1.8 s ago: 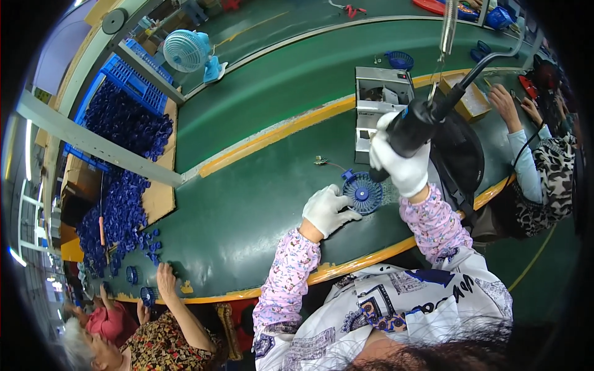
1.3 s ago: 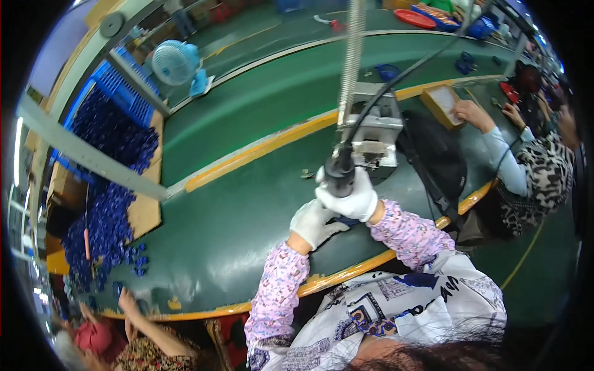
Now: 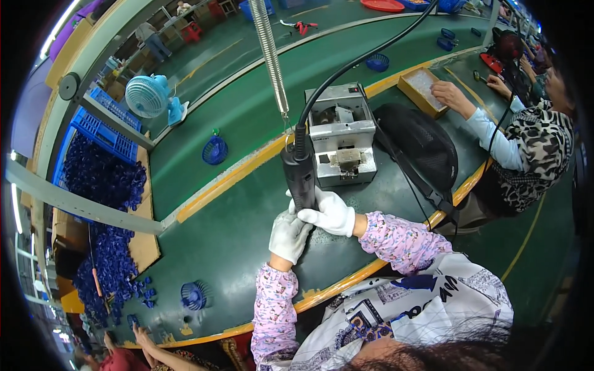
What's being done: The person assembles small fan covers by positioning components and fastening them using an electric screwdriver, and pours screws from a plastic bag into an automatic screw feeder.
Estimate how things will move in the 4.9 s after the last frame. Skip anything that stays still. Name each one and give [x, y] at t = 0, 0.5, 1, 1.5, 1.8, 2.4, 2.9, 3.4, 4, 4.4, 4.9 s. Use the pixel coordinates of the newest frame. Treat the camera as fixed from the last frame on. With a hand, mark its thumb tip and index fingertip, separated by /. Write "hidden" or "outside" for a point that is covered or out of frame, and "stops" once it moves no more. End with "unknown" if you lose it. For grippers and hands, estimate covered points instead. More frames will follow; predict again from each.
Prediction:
black electric screwdriver: [300, 176] [293, 174] [289, 177] [289, 176] [289, 175] [304, 171] [339, 154] [364, 129] [360, 146] [350, 183] [344, 190]
blue fan cover: [193, 296] [193, 296] [193, 296] [193, 296] [193, 296] [193, 296] [193, 296] [278, 224] [325, 232] stops
left hand: [311, 225]/[307, 220] [311, 225]/[306, 221] [306, 228]/[306, 218] [308, 229]/[305, 216] [308, 228]/[305, 216] [314, 225]/[310, 221] [224, 234]/[209, 243] [322, 226]/[320, 208] [331, 240]/[318, 223] [333, 253]/[320, 226] [333, 249]/[320, 235]
right hand: [297, 215]/[293, 193] [293, 217]/[296, 196] [290, 218]/[297, 199] [290, 219]/[298, 199] [290, 218]/[298, 198] [297, 216]/[298, 197] [314, 206]/[309, 191] [334, 154]/[330, 130] [327, 166]/[329, 145] [321, 204]/[322, 185] [319, 209]/[318, 192]

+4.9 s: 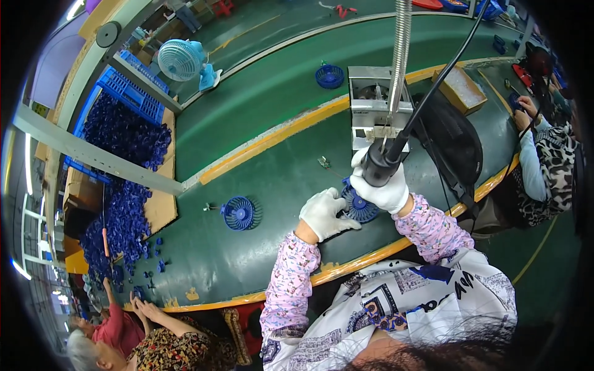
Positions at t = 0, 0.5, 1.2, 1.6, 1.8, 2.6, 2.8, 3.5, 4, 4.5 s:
black electric screwdriver: [380, 164] [410, 105] [360, 170] [411, 123] [404, 89] [405, 136] [409, 140] [371, 154] [408, 86] [377, 146]
blue fan cover: [360, 203] [363, 196] [359, 210] [289, 154] [247, 110] stops
blue fan cover: [240, 213] [240, 213] [240, 213] [240, 213] [237, 205] [366, 188] [364, 188] [361, 192] [364, 187] [360, 192]
left hand: [356, 226]/[345, 211] [359, 219]/[349, 208] [361, 217]/[357, 202] [289, 184]/[278, 181] [259, 194]/[244, 204] [352, 214]/[341, 194] [354, 215]/[344, 198] [356, 214]/[343, 199] [360, 214]/[348, 202] [360, 212]/[349, 201]
right hand: [353, 180]/[355, 163] [377, 115]/[382, 102] [333, 190]/[335, 170] [369, 136]/[374, 120] [372, 106]/[378, 91] [379, 147]/[380, 130] [374, 152]/[380, 132] [347, 169]/[350, 155] [373, 103]/[379, 90] [345, 166]/[347, 148]

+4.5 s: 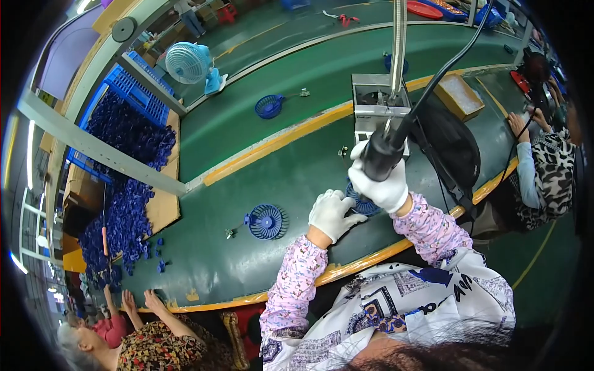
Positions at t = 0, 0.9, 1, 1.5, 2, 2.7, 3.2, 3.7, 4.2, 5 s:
black electric screwdriver: [381, 155] [367, 162] [364, 163] [356, 169] [391, 101] [402, 147] [379, 156] [402, 97] [373, 162] [374, 153]
blue fan cover: [365, 198] [363, 206] [361, 206] [364, 212] [287, 114] stops
blue fan cover: [266, 221] [266, 221] [266, 221] [266, 221] [264, 223] [373, 196] [373, 197] [372, 195] [370, 207] [366, 199]
left hand: [363, 217]/[352, 207] [365, 218]/[354, 208] [365, 217]/[354, 207] [360, 215]/[350, 202] [267, 234]/[255, 235] [364, 219]/[355, 209] [364, 220]/[353, 211] [369, 221]/[356, 211] [369, 217]/[359, 208] [366, 215]/[354, 207]
right hand: [351, 173]/[354, 156] [342, 182]/[343, 167] [341, 183]/[341, 168] [338, 184]/[340, 171] [366, 116]/[372, 105] [371, 161]/[377, 146] [357, 173]/[360, 158] [375, 109]/[379, 100] [347, 178]/[349, 165] [348, 172]/[350, 158]

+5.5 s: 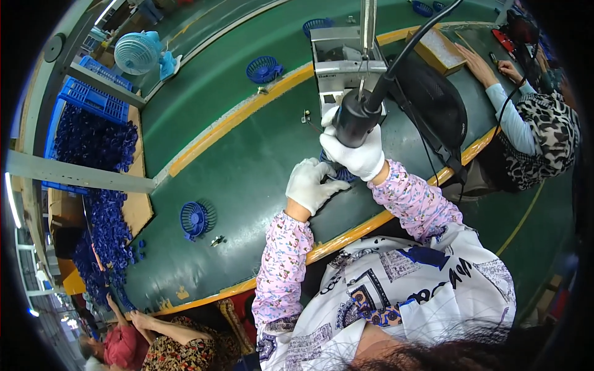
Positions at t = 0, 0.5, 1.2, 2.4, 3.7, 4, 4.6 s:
black electric screwdriver: [355, 119] [436, 39] [387, 94] [401, 2] [337, 134] [424, 96] [388, 50]
blue fan cover: [340, 167] [343, 161] [343, 160] [347, 162] [341, 178] [261, 139] [224, 79]
blue fan cover: [196, 218] [196, 218] [196, 218] [196, 218] [196, 218] [196, 218] [309, 156]
left hand: [345, 186]/[330, 178] [345, 186]/[331, 178] [347, 186]/[332, 177] [346, 188]/[333, 179] [349, 187]/[338, 170] [277, 159]/[266, 156] [312, 177]/[309, 174]
right hand: [322, 141]/[324, 124] [373, 40]/[374, 22] [338, 117]/[340, 98] [351, 12]/outside [312, 161]/[310, 144] [377, 113]/[369, 93] [346, 66]/[351, 51]

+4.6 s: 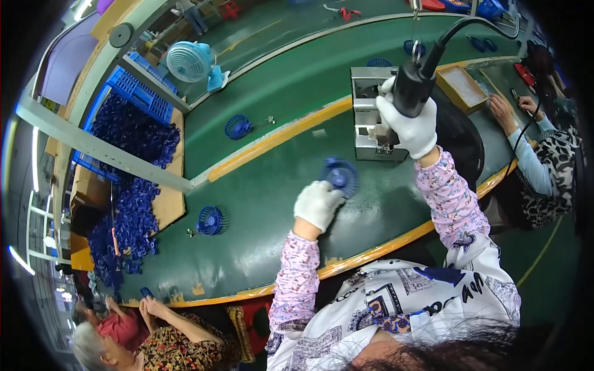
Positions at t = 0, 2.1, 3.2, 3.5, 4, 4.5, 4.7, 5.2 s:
black electric screwdriver: [412, 91] [358, 153] [401, 115] [379, 131] [376, 137] [415, 93] [390, 121] [347, 159]
blue fan cover: [340, 178] hidden [205, 144] stops
blue fan cover: [211, 221] [211, 221] [330, 179] [348, 181] [343, 193] [343, 185] [342, 185] [342, 201]
right hand: [377, 103]/[382, 91] [333, 173]/[334, 158] [367, 128]/[367, 114] [346, 148]/[351, 134] [349, 156]/[353, 144] [380, 102]/[386, 90] [355, 142]/[358, 126] [326, 179]/[326, 165]

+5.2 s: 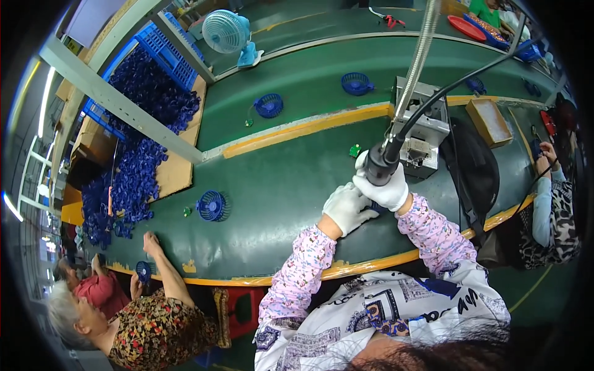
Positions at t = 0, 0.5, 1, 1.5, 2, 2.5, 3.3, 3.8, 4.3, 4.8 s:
black electric screwdriver: [381, 164] [452, 116] [459, 117] [416, 146] [405, 148] [443, 131] [416, 141] [450, 124] [413, 141] [387, 140]
blue fan cover: [377, 205] [244, 118] stops
blue fan cover: [213, 206] [211, 201] [358, 178] [379, 189] [378, 189] [380, 189] [365, 175] [288, 106] stops
blue fan cover: hidden hidden hidden hidden [246, 192] [246, 192] [246, 192] [248, 183] [381, 188] [381, 190]
left hand: [375, 213]/[368, 204] [222, 191]/[207, 197] [354, 201]/[346, 197] [374, 212]/[366, 207] [373, 212]/[364, 208] [375, 212]/[369, 208] [368, 198]/[364, 193] [273, 185]/[259, 182] [369, 210]/[371, 202] [370, 210]/[370, 204]
right hand: [355, 179]/[359, 166] [422, 117]/[430, 109] [425, 119]/[432, 110] [382, 158]/[390, 144] [377, 161]/[382, 148] [408, 137]/[416, 123] [377, 157]/[384, 142] [416, 126]/[424, 115] [381, 153]/[389, 138] [365, 156]/[370, 143]

